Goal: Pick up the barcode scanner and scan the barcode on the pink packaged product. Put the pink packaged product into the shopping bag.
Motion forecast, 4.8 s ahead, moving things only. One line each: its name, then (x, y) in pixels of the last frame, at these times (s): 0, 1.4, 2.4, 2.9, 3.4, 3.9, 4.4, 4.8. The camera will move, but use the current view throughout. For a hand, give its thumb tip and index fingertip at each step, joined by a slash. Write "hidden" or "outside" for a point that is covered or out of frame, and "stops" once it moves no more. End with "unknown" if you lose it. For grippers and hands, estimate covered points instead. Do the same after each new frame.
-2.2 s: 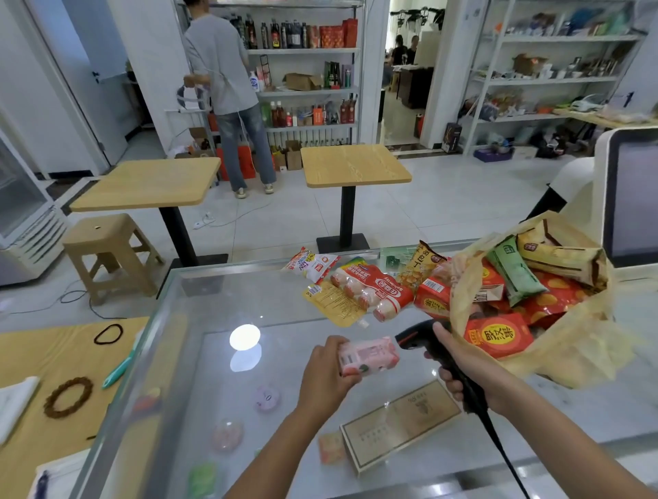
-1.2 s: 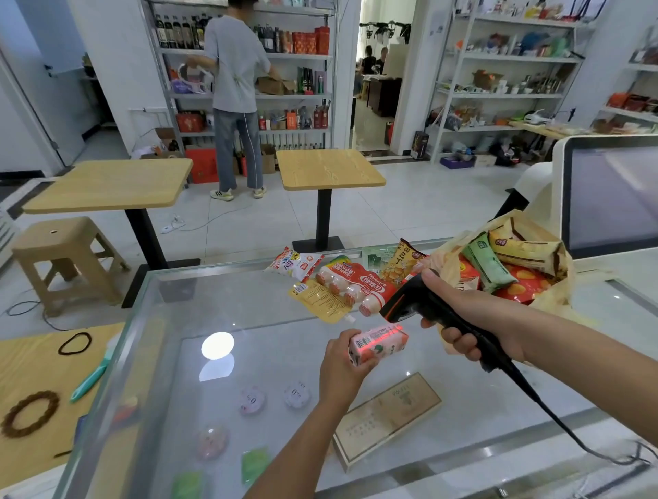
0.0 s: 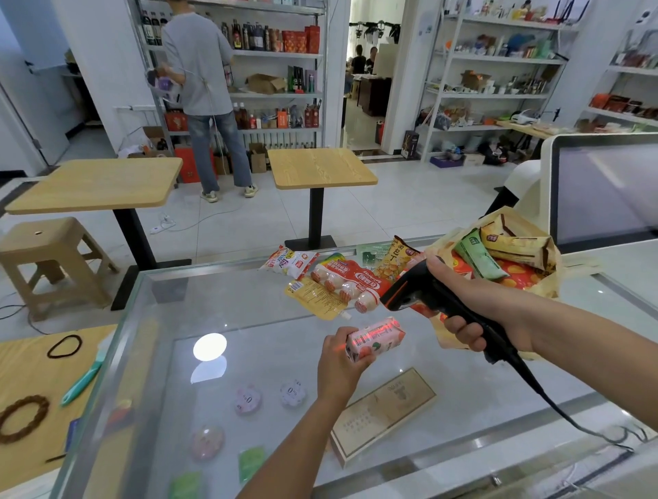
black barcode scanner: (439, 296) (429, 348) (441, 353) (441, 353) (437, 350) (399, 350) (401, 352) (405, 354)
pink drink carton: (375, 339) (360, 320) (483, 276) (484, 286) (491, 285) stops
yellow pouch: (315, 297) (315, 297) (315, 297) (315, 297) (315, 297) (315, 297) (311, 342) (349, 351)
pale yellow plastic shopping bag: (499, 273) (499, 273) (522, 290) (517, 292) (507, 285) stops
left hand: (373, 349)/(358, 330) (366, 333)/(348, 322) (449, 257)/(461, 261) (442, 284)/(452, 291) (389, 317)/(392, 317) (363, 325)/(347, 307) (354, 338)/(353, 328) (351, 360)/(335, 344)
right hand: (421, 258)/(421, 317) (417, 319)/(425, 349) (496, 249)/(511, 263) (505, 270)/(520, 270) (431, 350)/(430, 332) (393, 355)/(398, 334) (393, 360)/(399, 347) (394, 362)/(400, 350)

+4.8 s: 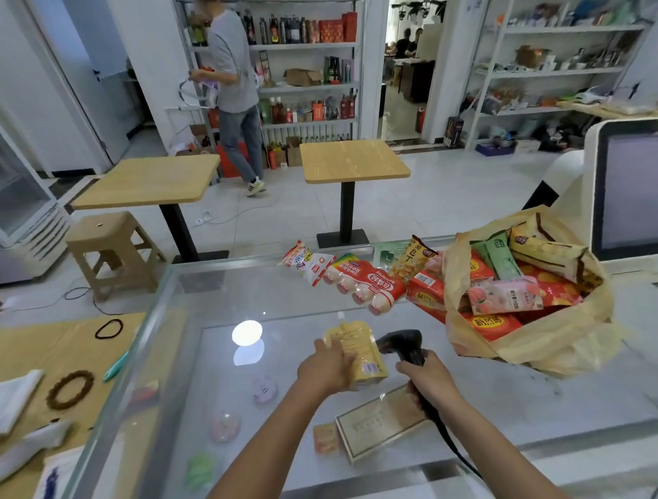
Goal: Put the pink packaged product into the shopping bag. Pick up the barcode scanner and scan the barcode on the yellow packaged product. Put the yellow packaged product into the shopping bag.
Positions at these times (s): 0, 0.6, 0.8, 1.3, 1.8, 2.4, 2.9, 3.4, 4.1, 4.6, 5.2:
black barcode scanner: (413, 360) (422, 356) (428, 335) (461, 325) (478, 319) (481, 316) (440, 351) (428, 366) (424, 375) stops
yellow pouch: (357, 352) (362, 350) (363, 347) (365, 338) (366, 338) (365, 337) (362, 337) (352, 335) (530, 263) (480, 275) (487, 277)
pale yellow plastic shopping bag: (533, 298) (533, 298) (533, 298) (533, 298) (533, 298) (533, 298) (533, 298) (533, 298) (542, 307) (549, 300) (518, 301)
left hand: (355, 363)/(341, 344) (369, 372)/(354, 328) (376, 374)/(352, 327) (377, 363)/(354, 319) (380, 364)/(355, 319) (379, 361)/(356, 322) (367, 394)/(364, 353) (336, 377)/(349, 334) (501, 291)/(447, 258) (460, 281)/(457, 258) (445, 271)/(457, 277)
right hand: (399, 368)/(409, 356) (397, 325)/(407, 359) (407, 299)/(408, 343) (434, 283)/(439, 343) (447, 275)/(456, 350) (447, 273)/(459, 342) (421, 314)/(426, 350) (410, 332)/(434, 353) (523, 256)/(526, 249) (483, 259)/(502, 253) (594, 283)/(582, 289)

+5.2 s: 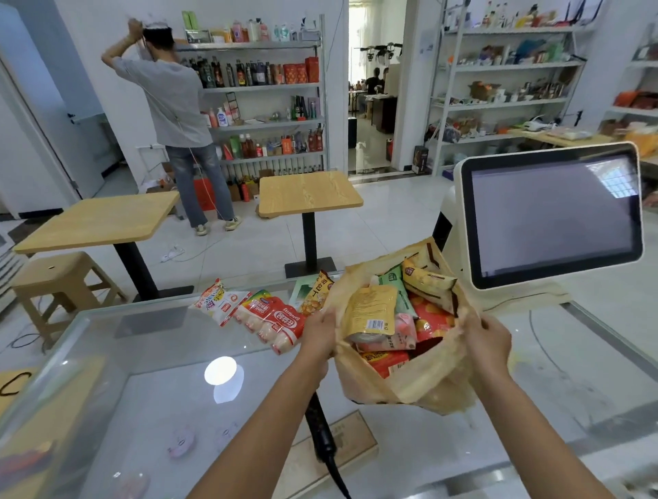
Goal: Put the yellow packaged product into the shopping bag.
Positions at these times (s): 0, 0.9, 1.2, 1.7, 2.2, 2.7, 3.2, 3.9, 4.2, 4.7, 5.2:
black barcode scanner: (317, 420) (317, 420) (317, 420) (317, 420) (317, 420) (317, 420) (317, 420) (318, 400) (316, 404) (360, 419) (359, 417)
red multipack of small bottles: (270, 319) (270, 319) (270, 319) (270, 319) (270, 319) (270, 319) (270, 319) (270, 319) (272, 316) (273, 340) (259, 362)
pale yellow plastic shopping bag: (403, 334) (409, 327) (431, 296) (466, 293) (444, 335) (458, 338) (447, 343) (431, 335) stops
left hand: (330, 307)/(343, 313) (324, 293)/(336, 298) (321, 262)/(334, 265) (355, 227)/(364, 228) (355, 323)/(354, 303) (376, 325)/(393, 315) (359, 286)/(380, 264) (261, 355)/(274, 332) (289, 358)/(281, 317) (279, 386)/(273, 371) (265, 390)/(242, 358)
right hand: (467, 313)/(460, 319) (492, 292)/(487, 294) (544, 255)/(544, 254) (608, 227)/(619, 227) (510, 354)/(544, 323) (476, 322)/(466, 312) (454, 301)/(460, 282) (289, 395)/(305, 397) (288, 398)/(294, 399) (325, 409)/(333, 419) (328, 411)/(335, 425)

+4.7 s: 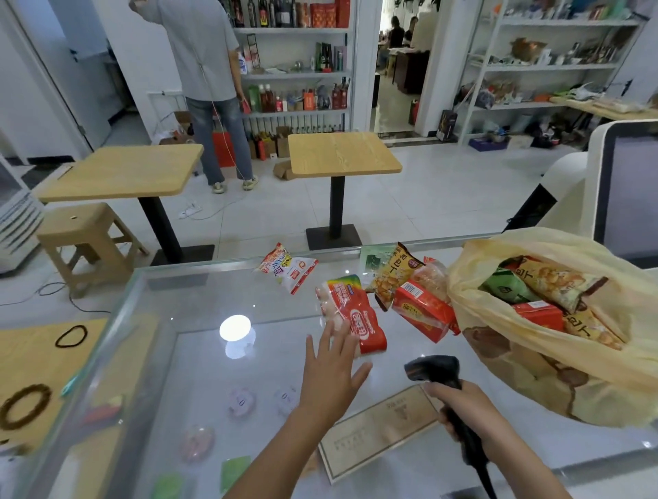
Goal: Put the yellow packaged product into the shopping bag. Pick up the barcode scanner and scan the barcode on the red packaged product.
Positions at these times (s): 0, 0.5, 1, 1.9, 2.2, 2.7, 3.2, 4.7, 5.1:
black barcode scanner: (452, 401) (451, 399) (451, 405) (469, 335) (486, 333) (509, 343) (519, 362) (433, 379) (451, 396)
red multipack of small bottles: (352, 314) (341, 337) (339, 370) (345, 354) (347, 357) (348, 357) (347, 357) (347, 364) (351, 324)
left hand: (372, 363)/(357, 346) (359, 367)/(327, 332) (340, 394)/(344, 407) (348, 371)/(315, 330) (349, 373)/(314, 329) (350, 372)/(312, 328) (350, 374)/(311, 329) (344, 396)/(303, 336) (343, 368)/(310, 302)
right hand: (424, 390)/(431, 400) (426, 392)/(433, 407) (425, 393)/(432, 406) (430, 273)/(451, 347) (437, 262)/(450, 336) (460, 266)/(458, 349) (461, 274)/(470, 370) (416, 327)/(422, 370) (429, 329)/(436, 367)

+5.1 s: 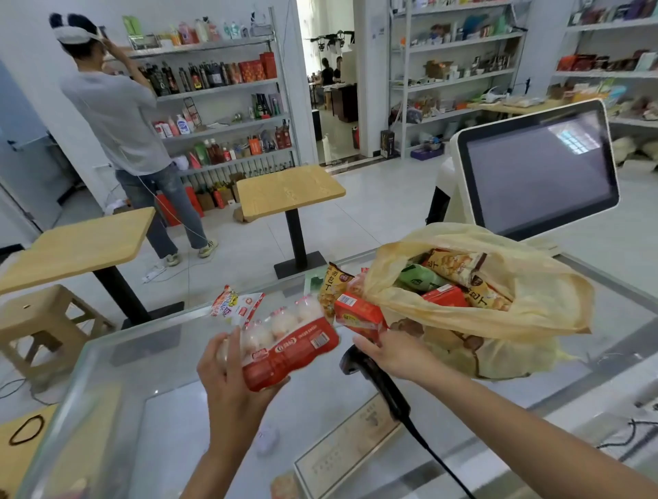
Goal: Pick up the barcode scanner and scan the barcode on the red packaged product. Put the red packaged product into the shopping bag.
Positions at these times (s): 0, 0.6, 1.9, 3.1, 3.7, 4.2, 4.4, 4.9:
black barcode scanner: (377, 379) (377, 379) (377, 379) (377, 379) (355, 361) (294, 376) (275, 362) (291, 335)
red multipack of small bottles: (285, 343) (463, 245) (428, 316) (422, 353) (442, 348) stops
pale yellow plastic shopping bag: (478, 300) (478, 300) (478, 305) (455, 330) (450, 329) stops
left hand: (287, 385)/(240, 331) (409, 265)/(370, 227) (374, 281)/(374, 278) (341, 317)/(346, 324) (286, 365)/(304, 377) (263, 365)/(270, 367) (245, 363)/(248, 357) (244, 326)/(232, 332)
right hand: (352, 330)/(369, 363) (488, 229)/(493, 227) (449, 283)/(463, 266) (446, 307)/(456, 310) (362, 385)/(365, 360) (276, 372)/(295, 354) (257, 361)/(277, 341) (276, 333)/(292, 317)

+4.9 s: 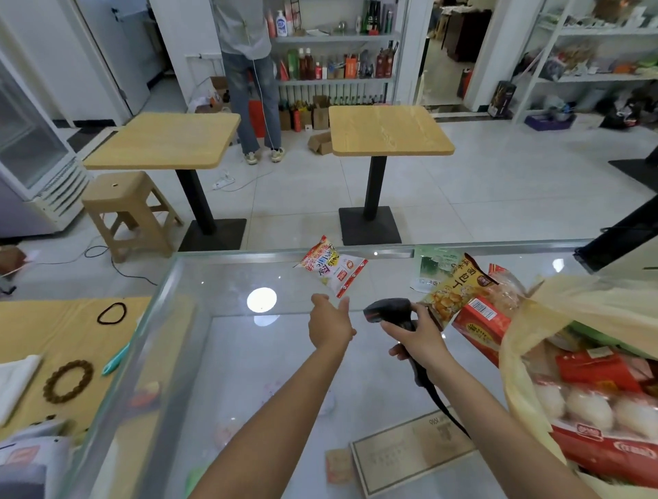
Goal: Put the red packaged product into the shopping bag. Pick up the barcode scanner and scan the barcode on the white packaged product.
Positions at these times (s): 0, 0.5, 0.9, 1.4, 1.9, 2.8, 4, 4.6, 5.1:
black barcode scanner: (405, 331) (412, 335) (435, 372) (460, 396) (495, 407) (531, 438) (526, 449) (541, 434) (540, 445)
white snack packet with red edges: (333, 265) (341, 284) (382, 389) (383, 428) (405, 409) (396, 383) (401, 379) (392, 363) (388, 361)
left hand: (342, 295)/(325, 296) (341, 311)/(342, 316) (351, 384)/(344, 396) (391, 432)/(378, 380) (398, 422)/(403, 380) (418, 412)/(388, 350) (415, 406)/(390, 349) (374, 348)/(381, 332) (378, 346)/(374, 327)
right hand: (383, 320)/(400, 303) (387, 320)/(394, 328) (405, 351)/(413, 365) (426, 380)/(435, 390) (456, 373)/(455, 392) (471, 370)/(475, 426) (450, 375)/(484, 438) (474, 358)/(483, 421) (464, 363)/(484, 422)

